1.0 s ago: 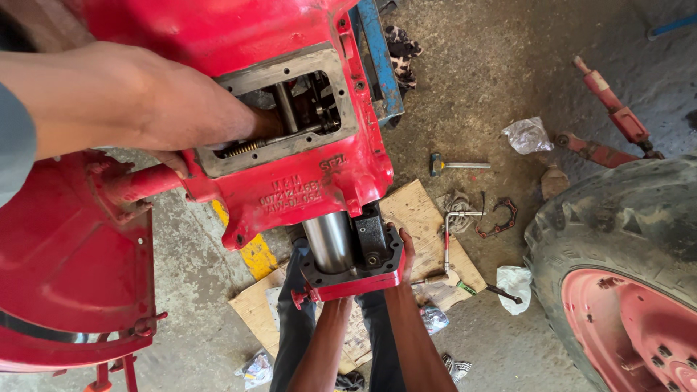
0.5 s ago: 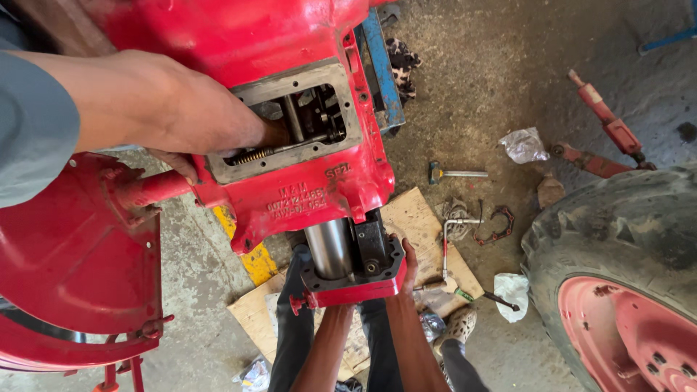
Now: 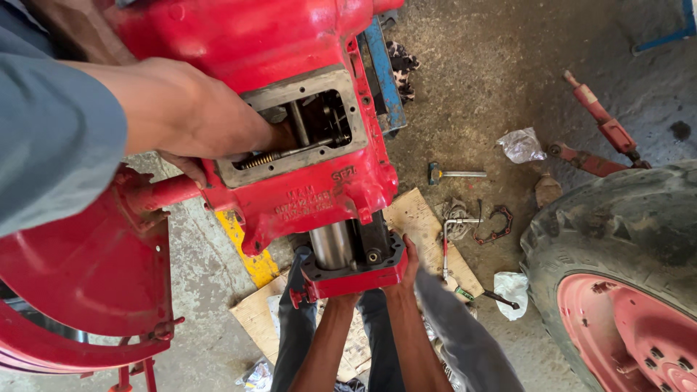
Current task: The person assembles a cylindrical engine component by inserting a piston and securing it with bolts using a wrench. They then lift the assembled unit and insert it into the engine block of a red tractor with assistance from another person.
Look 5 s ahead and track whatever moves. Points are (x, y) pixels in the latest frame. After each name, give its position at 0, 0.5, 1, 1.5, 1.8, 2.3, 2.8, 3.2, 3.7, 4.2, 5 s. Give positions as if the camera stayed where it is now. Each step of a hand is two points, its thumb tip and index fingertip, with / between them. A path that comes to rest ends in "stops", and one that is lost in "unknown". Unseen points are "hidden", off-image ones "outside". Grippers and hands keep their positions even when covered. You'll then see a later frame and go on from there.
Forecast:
red-capped steel cylinder assembly: (353, 262) (355, 259) (359, 260) (358, 255) (357, 255) (357, 251) (355, 248) stops
right hand: (407, 235)/(392, 229) (406, 228)/(391, 224) (412, 229)/(395, 223) (410, 223)/(394, 218) (408, 220)/(391, 214) (408, 218)/(387, 212) (409, 213)/(389, 208) (408, 212)/(388, 209) (409, 213)/(386, 207) (408, 216)/(393, 211) (406, 215)/(388, 207)

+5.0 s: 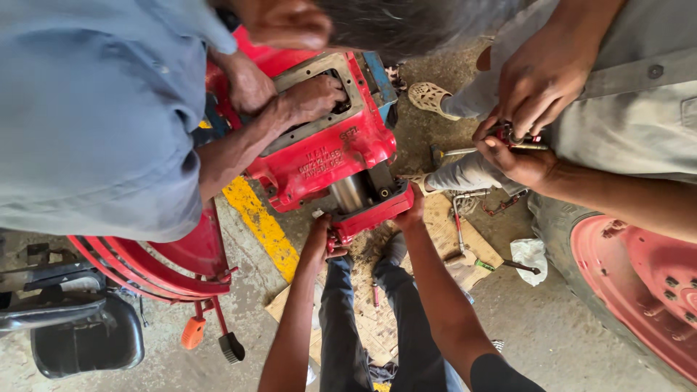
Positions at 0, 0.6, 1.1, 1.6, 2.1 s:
left hand: (329, 208)/(344, 219) (332, 210)/(340, 228) (332, 207)/(343, 226) (331, 208)/(340, 217) (326, 198)/(329, 193)
right hand: (408, 167)/(392, 162) (392, 164)/(377, 167) (393, 161)/(382, 169) (402, 155)/(385, 166) (400, 152)/(387, 167)

